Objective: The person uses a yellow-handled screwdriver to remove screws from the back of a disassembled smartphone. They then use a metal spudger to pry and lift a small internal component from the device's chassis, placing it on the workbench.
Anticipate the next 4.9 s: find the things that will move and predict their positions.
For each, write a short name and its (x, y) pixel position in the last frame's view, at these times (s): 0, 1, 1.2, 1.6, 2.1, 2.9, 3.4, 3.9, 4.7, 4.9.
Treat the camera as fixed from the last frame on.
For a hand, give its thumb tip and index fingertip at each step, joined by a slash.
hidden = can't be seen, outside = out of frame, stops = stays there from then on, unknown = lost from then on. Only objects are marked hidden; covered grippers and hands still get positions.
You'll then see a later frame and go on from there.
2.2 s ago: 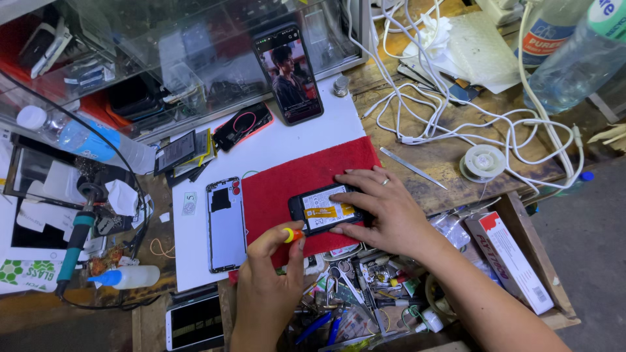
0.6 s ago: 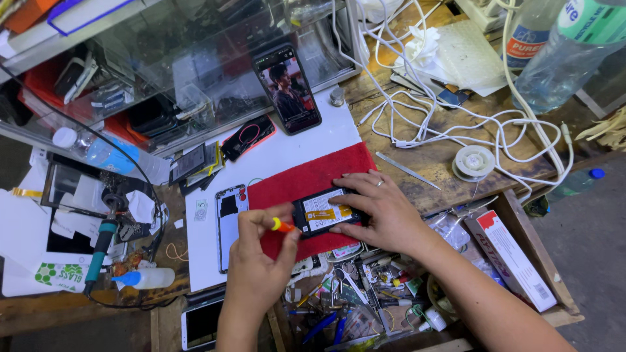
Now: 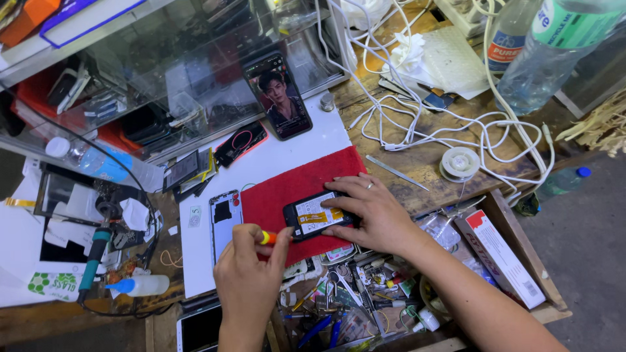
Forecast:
orange and yellow screwdriver: (273, 238) (276, 239) (274, 238) (275, 237) (278, 233) (263, 229) (268, 227) (272, 229) (268, 230) (273, 234)
left hand: (286, 236)/(261, 237) (290, 237)/(266, 228) (288, 235)/(261, 234) (290, 235)/(258, 233) (292, 235)/(258, 226) (281, 229)/(241, 225) (283, 227)/(248, 221) (287, 229)/(253, 222) (283, 228)/(245, 225) (288, 233)/(249, 229)
right hand: (330, 235)/(328, 206) (328, 233)/(325, 204) (329, 234)/(325, 204) (330, 233)/(327, 205) (329, 234)/(326, 205) (330, 236)/(325, 212) (332, 235)/(325, 213) (331, 235)/(325, 212) (319, 257)/(310, 231) (313, 248)/(312, 226)

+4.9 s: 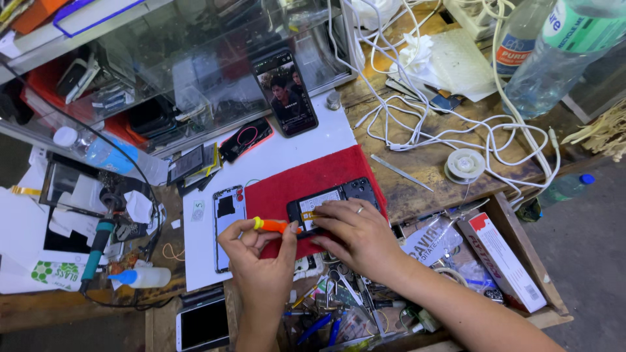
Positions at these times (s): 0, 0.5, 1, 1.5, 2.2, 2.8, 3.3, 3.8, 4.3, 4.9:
orange and yellow screwdriver: (277, 226) (263, 225) (265, 229) (272, 230) (277, 231) (282, 232) (273, 234) (267, 236) (269, 238) (272, 239)
left hand: (292, 226)/(253, 220) (276, 226)/(240, 222) (278, 230)/(245, 224) (282, 231)/(253, 222) (287, 237)/(263, 227) (292, 234)/(265, 226) (286, 230)/(257, 230) (282, 230)/(251, 232) (284, 233)/(255, 238) (285, 233)/(262, 233)

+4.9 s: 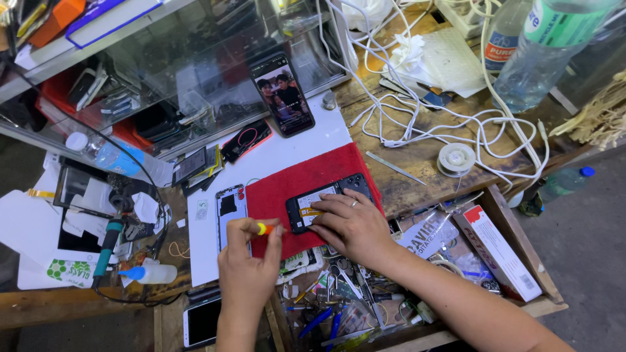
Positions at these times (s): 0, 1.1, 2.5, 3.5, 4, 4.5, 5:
orange and yellow screwdriver: (268, 230) (267, 222) (274, 215) (267, 209) (271, 212) (269, 214) (274, 209)
left hand: (280, 224)/(258, 225) (283, 223)/(248, 216) (288, 214)/(254, 208) (278, 211)/(251, 204) (281, 214)/(256, 209) (282, 212)/(254, 207) (288, 208)/(258, 201)

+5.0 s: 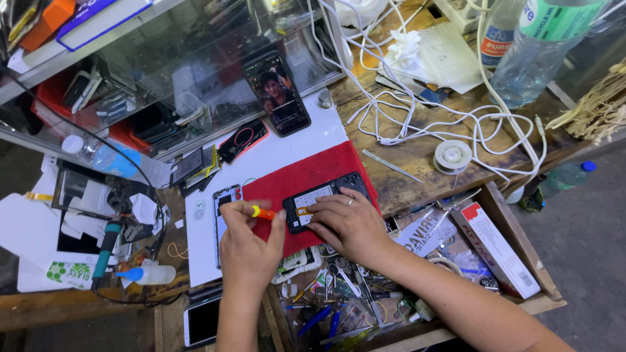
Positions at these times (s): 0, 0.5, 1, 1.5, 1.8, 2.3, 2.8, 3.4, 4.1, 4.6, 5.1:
orange and yellow screwdriver: (267, 214) (267, 212) (268, 214) (260, 215) (261, 215) (267, 213) (252, 214) (265, 216) stops
left hand: (281, 213)/(250, 207) (278, 210)/(252, 204) (277, 215)/(254, 209) (272, 216)/(246, 216) (275, 214)/(245, 213) (284, 216)/(251, 205) (268, 212)/(230, 210) (283, 213)/(244, 210) (280, 213)/(248, 209) (285, 213)/(253, 210) (281, 214)/(253, 208)

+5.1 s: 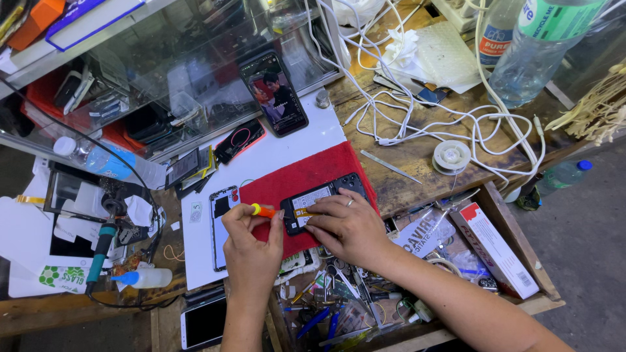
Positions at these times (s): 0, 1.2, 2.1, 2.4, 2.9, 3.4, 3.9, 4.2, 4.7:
left hand: (280, 214)/(251, 208) (282, 215)/(251, 213) (282, 214)/(258, 210) (278, 212)/(252, 212) (274, 210)/(249, 215) (271, 211)/(244, 217) (283, 211)/(249, 203) (276, 210)/(238, 208) (286, 212)/(249, 209)

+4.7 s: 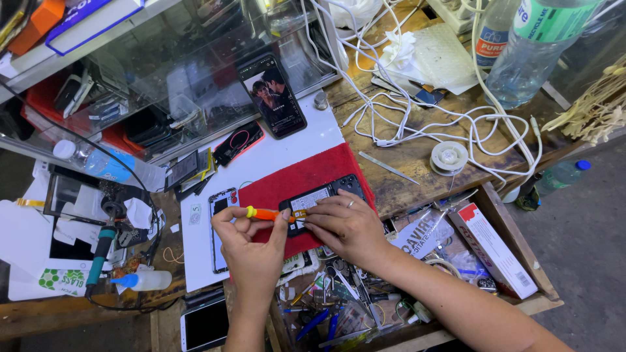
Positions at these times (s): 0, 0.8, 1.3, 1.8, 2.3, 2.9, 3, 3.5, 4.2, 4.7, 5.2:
orange and yellow screwdriver: (268, 214) (271, 204) (266, 205) (262, 202) (261, 203) (269, 200) (264, 205) (263, 209) (257, 211) (269, 215) (250, 210)
left hand: (284, 213)/(246, 210) (279, 210)/(257, 197) (281, 205)/(252, 200) (278, 201)/(248, 197) (278, 201)/(247, 201) (280, 202)/(260, 193) (278, 202)/(252, 205) (279, 201)/(249, 204) (274, 205)/(239, 206) (285, 209)/(249, 210) (265, 208)/(233, 208)

